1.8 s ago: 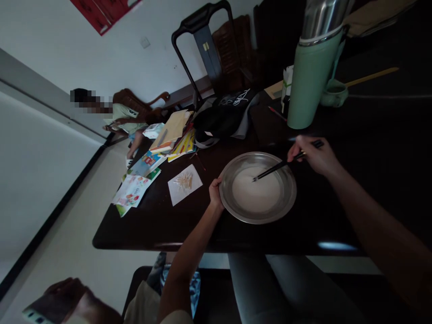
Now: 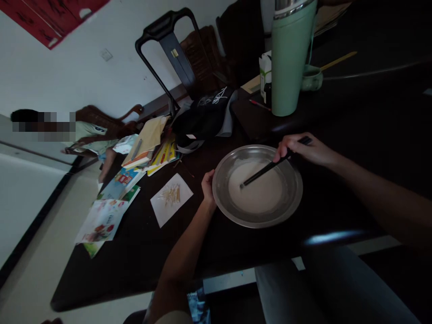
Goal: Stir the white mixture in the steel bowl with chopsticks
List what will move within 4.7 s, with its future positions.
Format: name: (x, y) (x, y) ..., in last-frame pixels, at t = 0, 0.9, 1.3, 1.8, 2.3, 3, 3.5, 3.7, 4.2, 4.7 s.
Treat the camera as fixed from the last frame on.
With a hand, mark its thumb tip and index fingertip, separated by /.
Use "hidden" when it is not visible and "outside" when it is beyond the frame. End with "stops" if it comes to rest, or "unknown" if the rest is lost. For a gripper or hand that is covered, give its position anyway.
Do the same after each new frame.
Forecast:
pair of black chopsticks: (275, 163) (294, 159) (298, 156) (293, 161) (293, 161) (283, 155) (279, 161) (308, 147) (308, 145) (300, 147)
right hand: (290, 139)/(286, 155) (304, 130)/(300, 153) (305, 128)/(302, 150) (299, 135)/(300, 155) (298, 136)/(300, 154) (291, 139)/(292, 153) (287, 146)/(287, 158) (314, 117)/(315, 140) (313, 117)/(314, 139) (303, 125)/(306, 143)

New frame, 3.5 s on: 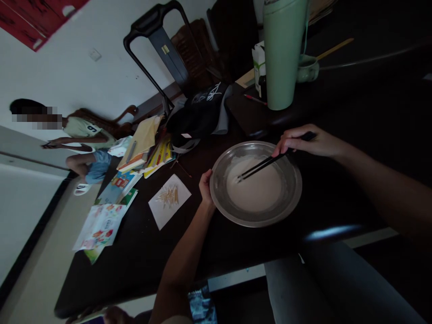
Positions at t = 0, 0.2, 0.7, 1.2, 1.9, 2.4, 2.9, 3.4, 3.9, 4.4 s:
pair of black chopsticks: (276, 157) (306, 142) (306, 140) (298, 142) (308, 143) (308, 141) (304, 144) (303, 146) (292, 144) (279, 143)
steel bowl: (256, 184) (256, 184) (256, 184) (255, 184) (255, 185) (255, 184) (256, 184) (255, 185) (252, 184) (248, 178)
right hand: (284, 142)/(285, 154) (312, 110)/(313, 134) (310, 109)/(312, 133) (300, 119)/(303, 137) (310, 115)/(312, 137) (308, 116)/(311, 137) (304, 119)/(308, 139) (304, 120)/(307, 142) (295, 124)/(299, 144) (286, 122)/(289, 141)

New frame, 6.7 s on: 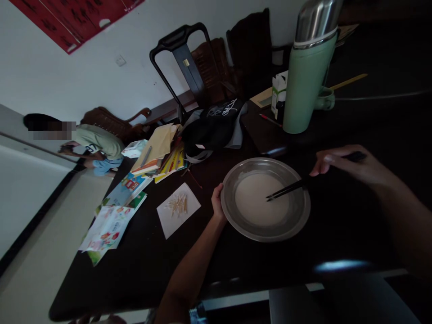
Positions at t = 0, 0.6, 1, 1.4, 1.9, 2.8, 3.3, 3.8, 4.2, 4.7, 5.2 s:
pair of black chopsticks: (313, 178) (304, 178) (299, 195) (312, 169) (304, 195) (303, 192) (304, 192) (293, 186) (309, 174) (306, 198) (306, 205)
steel bowl: (265, 200) (266, 199) (267, 200) (267, 199) (267, 200) (267, 199) (262, 196) (257, 192) (260, 192) (262, 197) (265, 198)
right hand: (316, 160)/(320, 176) (310, 166)/(310, 178) (307, 185)/(307, 196) (319, 156)/(319, 171) (313, 184)/(316, 199) (312, 179)/(313, 193) (315, 181)/(314, 193) (302, 179)/(299, 188) (317, 151)/(316, 171) (330, 172)/(318, 193) (326, 183)/(316, 201)

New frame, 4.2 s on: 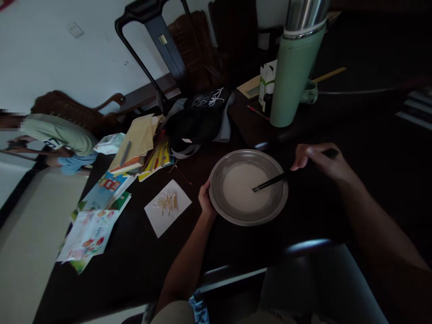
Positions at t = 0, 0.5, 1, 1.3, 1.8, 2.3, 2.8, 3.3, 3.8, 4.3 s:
pair of black chopsticks: (294, 171) (290, 193) (291, 199) (310, 187) (298, 178) (305, 178) (304, 180) (299, 181) (290, 184) (289, 182)
right hand: (302, 150)/(299, 168) (311, 170)/(300, 187) (309, 181)/(299, 195) (324, 165)/(312, 184) (307, 152)/(301, 170) (313, 152)/(307, 171) (315, 154)/(308, 173) (311, 155)/(305, 172) (302, 160)/(297, 175) (302, 163)/(297, 176)

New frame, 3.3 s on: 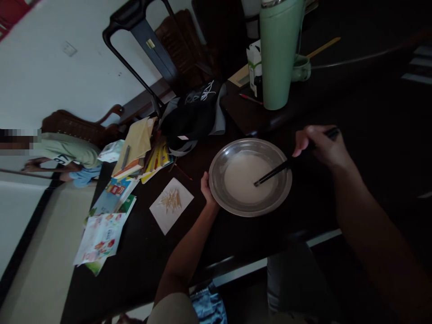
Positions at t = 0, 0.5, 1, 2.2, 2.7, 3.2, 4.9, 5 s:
pair of black chopsticks: (296, 158) (286, 163) (285, 161) (292, 159) (281, 166) (278, 164) (303, 158) (297, 162)
right hand: (304, 127)/(301, 148) (294, 134)/(293, 152) (295, 137)/(293, 154) (299, 131)/(296, 152) (291, 139)/(290, 156) (287, 144)/(286, 158) (313, 126)/(307, 149) (306, 130)/(302, 152)

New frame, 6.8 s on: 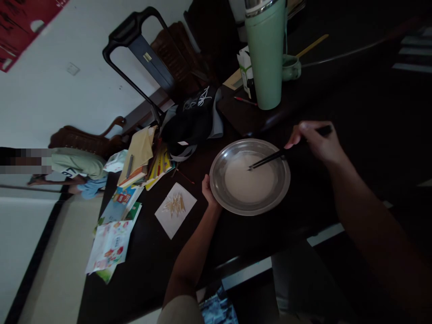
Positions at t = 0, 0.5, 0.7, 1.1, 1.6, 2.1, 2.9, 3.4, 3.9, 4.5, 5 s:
pair of black chopsticks: (290, 149) (284, 151) (280, 162) (293, 155) (295, 153) (296, 154) (279, 156) (281, 154) (281, 155) (295, 152) (295, 151)
right hand: (294, 125)/(292, 146) (290, 127)/(289, 148) (285, 136)/(286, 154) (298, 123)/(297, 145) (303, 121)/(297, 144) (303, 121)/(294, 145) (283, 138)/(279, 153) (286, 135)/(281, 150) (285, 136)/(280, 152) (301, 124)/(290, 144) (301, 121)/(291, 142)

